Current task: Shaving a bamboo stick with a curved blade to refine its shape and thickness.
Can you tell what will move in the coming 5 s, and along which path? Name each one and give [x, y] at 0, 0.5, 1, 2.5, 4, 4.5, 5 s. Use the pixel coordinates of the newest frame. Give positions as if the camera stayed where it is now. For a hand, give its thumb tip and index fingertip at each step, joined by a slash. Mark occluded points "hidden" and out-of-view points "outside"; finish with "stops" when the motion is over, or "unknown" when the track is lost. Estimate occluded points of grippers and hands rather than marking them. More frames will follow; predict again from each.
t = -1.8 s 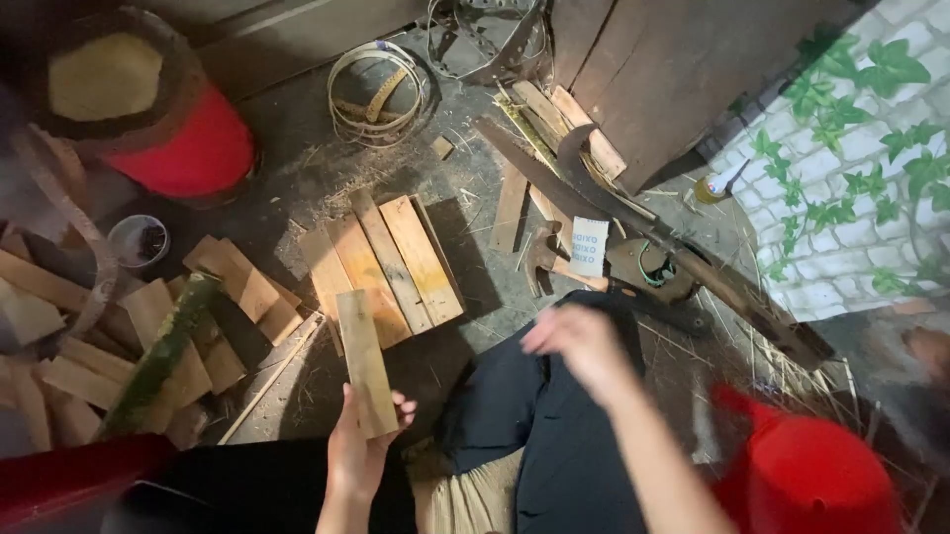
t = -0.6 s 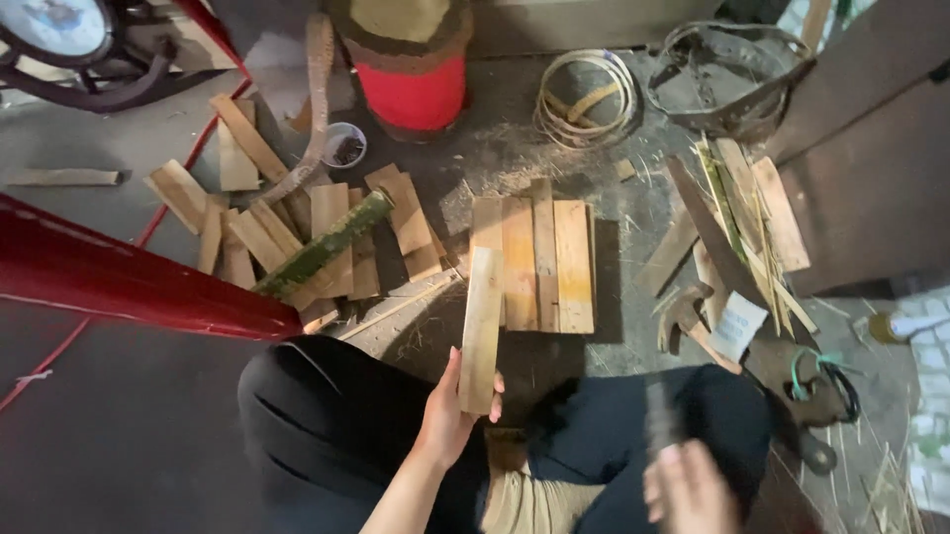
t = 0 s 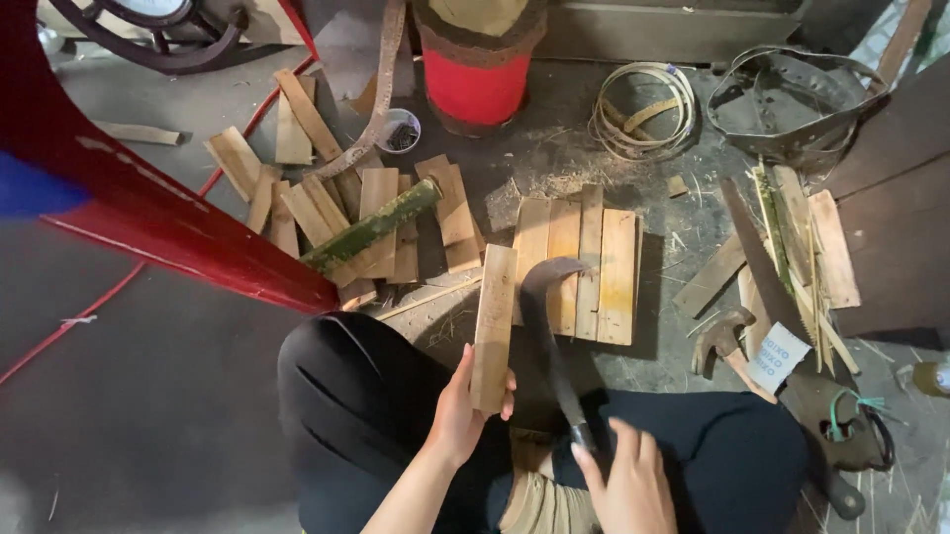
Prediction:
curved billhook knife with long handle: [568, 398] [554, 369] [558, 376] [679, 365] [629, 361] [597, 366] [592, 363]
pale flat wooden slat: [493, 328] [495, 327] [501, 329] [492, 271] [536, 274] [537, 283] [537, 284]
left hand: [465, 346]/[508, 346] [470, 347]/[511, 353] [478, 348]/[507, 335] [495, 298]/[501, 291] [518, 298]/[530, 275] [523, 300]/[525, 288] [525, 299]/[524, 283]
right hand: [581, 453]/[617, 426] [541, 412]/[583, 359] [568, 414]/[580, 357] [666, 353]/[656, 309] [614, 391]/[595, 364] [588, 400]/[573, 371] [586, 399]/[571, 372]

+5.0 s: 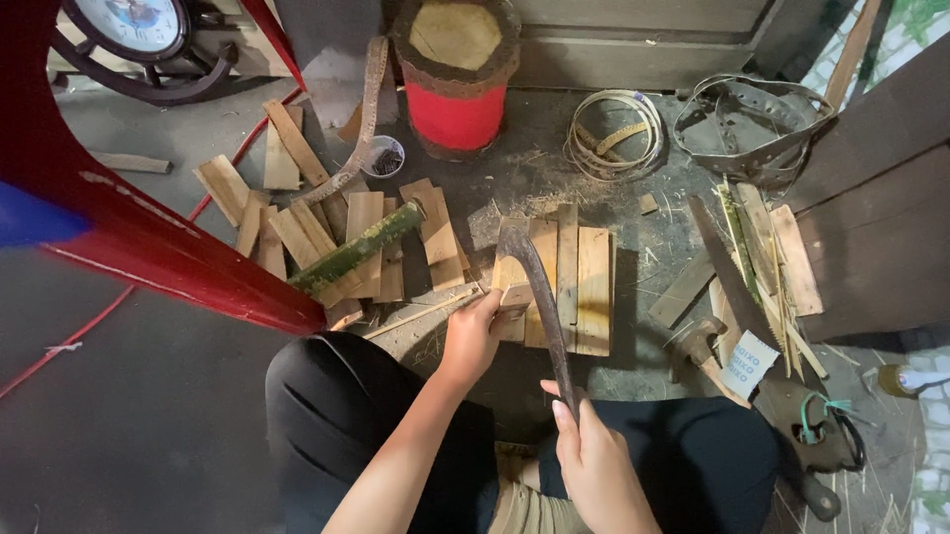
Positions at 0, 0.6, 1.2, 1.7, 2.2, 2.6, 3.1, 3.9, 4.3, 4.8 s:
right hand: [562, 415]/[547, 389] [559, 412]/[547, 387] [555, 415]/[548, 394] [558, 414]/[550, 392] [558, 412]/[550, 395] [558, 414]/[551, 395] [559, 411]/[552, 394] [560, 414]/[553, 399] [554, 410]/[558, 395] [558, 409]/[560, 405]

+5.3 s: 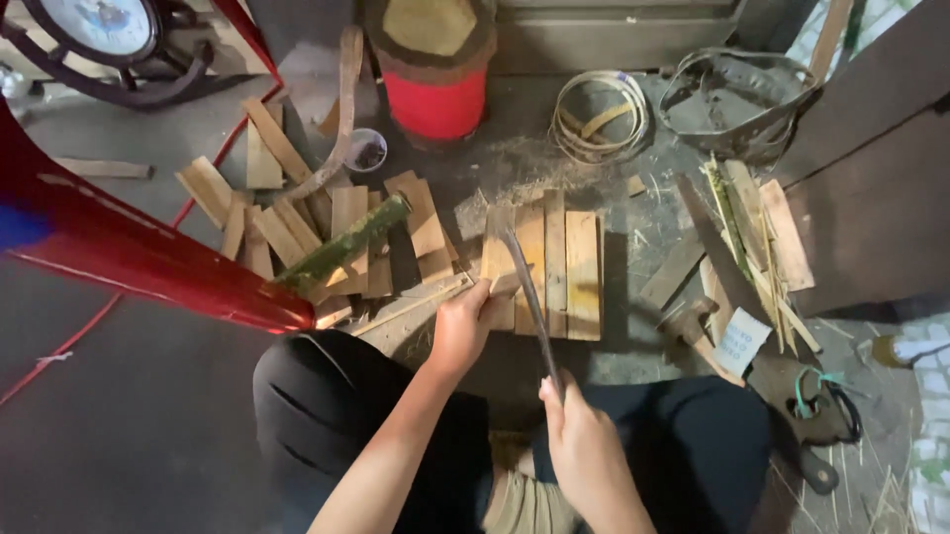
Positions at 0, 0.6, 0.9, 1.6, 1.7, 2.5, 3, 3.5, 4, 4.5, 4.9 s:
curved billhook knife with long handle: [551, 368] [549, 366] [553, 367] [554, 370] [550, 370] [551, 368] [555, 366] [554, 368] [558, 369] [566, 381] [559, 376]
left hand: [493, 306]/[484, 307] [491, 307]/[483, 305] [490, 298]/[484, 289] [479, 327]/[477, 286] [487, 316]/[483, 291] [488, 312]/[487, 300] [483, 333]/[479, 291] [475, 339]/[458, 290] [497, 314]/[493, 306] [506, 297]/[495, 297] [495, 315]/[492, 301]
right hand: [546, 397]/[549, 382] [546, 393]/[550, 383] [546, 395]/[548, 391] [549, 396]/[558, 417] [546, 398]/[548, 399] [547, 402]/[553, 382] [549, 393]/[552, 392] [549, 397]/[553, 398] [552, 400]/[555, 387] [560, 416]/[565, 398] [553, 407]/[557, 395]

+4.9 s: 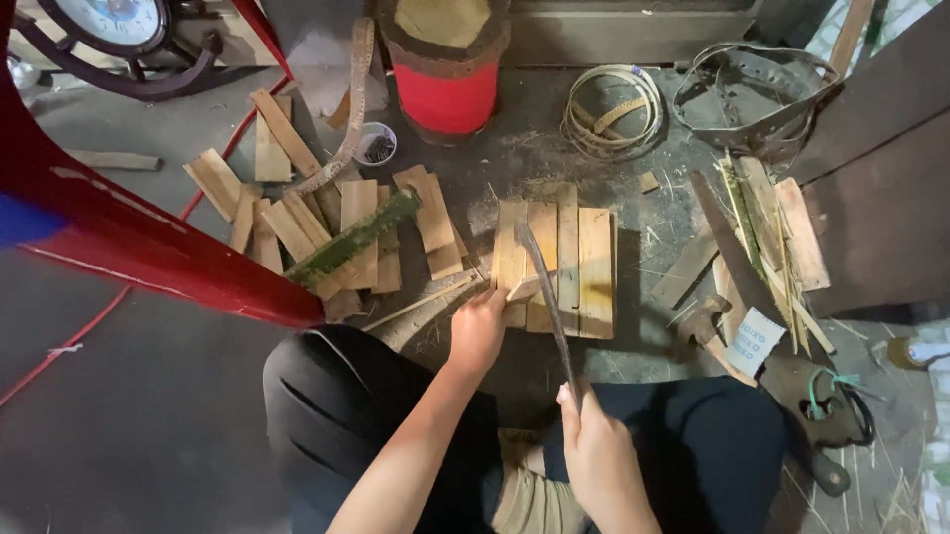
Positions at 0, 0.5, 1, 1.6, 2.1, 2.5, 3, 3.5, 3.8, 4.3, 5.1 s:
curved billhook knife with long handle: [570, 374] [578, 378] [568, 378] [568, 380] [574, 402] [619, 310] [603, 283] [583, 292] [582, 290] [638, 268] [625, 275]
pale flat wooden slat: [524, 291] [526, 293] [527, 295] [525, 295] [524, 298] [566, 178] [566, 170] [553, 182] [552, 182] [610, 102] [606, 105]
left hand: [506, 311]/[503, 297] [513, 303]/[506, 300] [456, 329]/[448, 303] [470, 337]/[466, 312] [474, 338]/[470, 314] [481, 338]/[476, 315] [506, 361]/[502, 316] stops
right hand: [564, 404]/[567, 393] [572, 415]/[578, 404] [566, 413]/[566, 401] [564, 412]/[569, 412] [566, 461]/[578, 448] [594, 334]/[604, 359] [581, 309]/[587, 323] [562, 314]/[571, 328] [562, 312]/[570, 328] [601, 303]/[610, 307] [592, 298]/[598, 313]

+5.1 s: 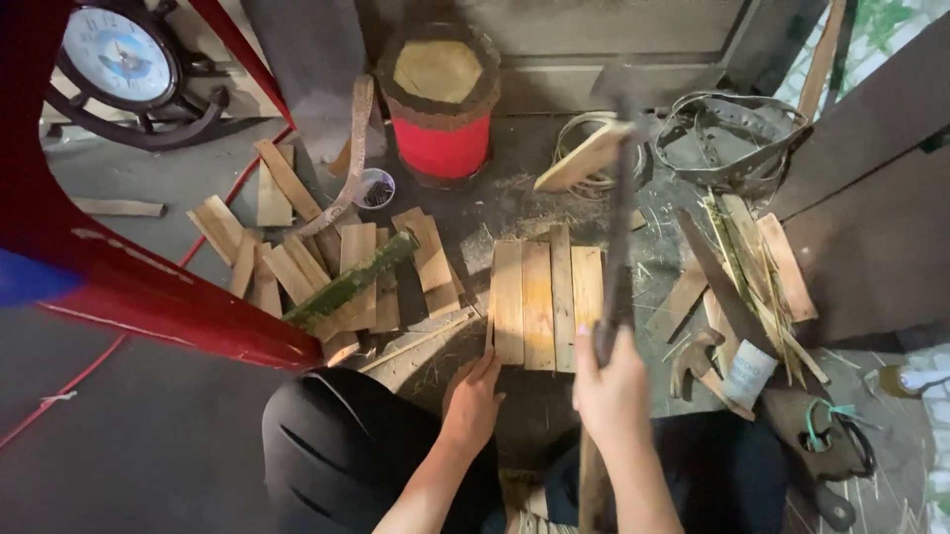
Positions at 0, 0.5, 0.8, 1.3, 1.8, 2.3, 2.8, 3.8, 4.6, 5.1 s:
curved billhook knife with long handle: [610, 311] [626, 308] [580, 317] [566, 313] [590, 358] [558, 444] [560, 443] [561, 423] [564, 328] [573, 317]
pale flat wooden slat: [583, 157] [621, 127] [556, 207] [545, 197] [556, 211] [516, 310] [527, 316] [515, 298] [541, 211] [557, 172]
left hand: [495, 401]/[498, 359] [495, 401]/[497, 359] [494, 403]/[499, 359] [524, 392]/[500, 351] [500, 377]/[489, 338] [516, 323]/[517, 297] [545, 325]/[532, 315] [526, 300]/[508, 284] [521, 415]/[490, 372] [515, 421]/[489, 378]
right hand: [580, 335]/[587, 349] [594, 331]/[604, 327] [570, 338]/[570, 353] [556, 335]/[561, 351] [578, 385]/[585, 408] [551, 481]/[563, 485] [556, 493]/[556, 489] [556, 459]/[561, 458] [556, 351]/[558, 355] [560, 335]/[562, 348]

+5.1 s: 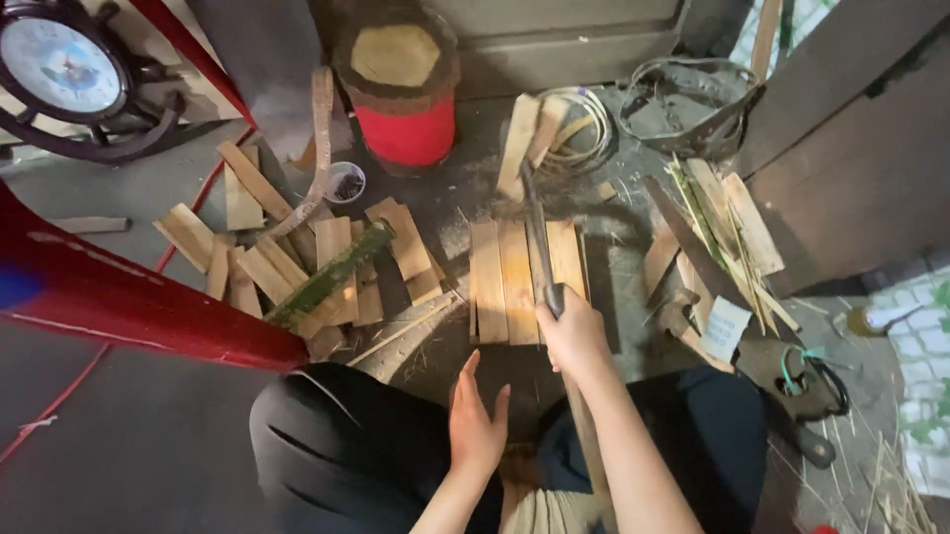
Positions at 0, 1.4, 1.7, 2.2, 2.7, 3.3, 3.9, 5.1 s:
curved billhook knife with long handle: [549, 285] [633, 401] [606, 410] [633, 404] [521, 488] [540, 491] [561, 485] [561, 485]
pale flat wooden slat: [525, 144] [524, 193] [524, 193] [512, 234] [442, 318] [473, 344] [665, 327] [722, 332]
left hand: [506, 394]/[476, 356] [505, 222]/[491, 220] [502, 219]/[495, 232] [491, 305]/[499, 312] [442, 392]/[455, 398] [470, 408]/[479, 412] [522, 385]/[513, 376] unknown
right hand: [540, 305]/[544, 317] [625, 443]/[647, 435] [605, 450]/[628, 443] [625, 446]/[645, 438] [554, 522]/[547, 511] [544, 526]/[571, 502] [645, 394]/[640, 373] [829, 97]/[876, 73]

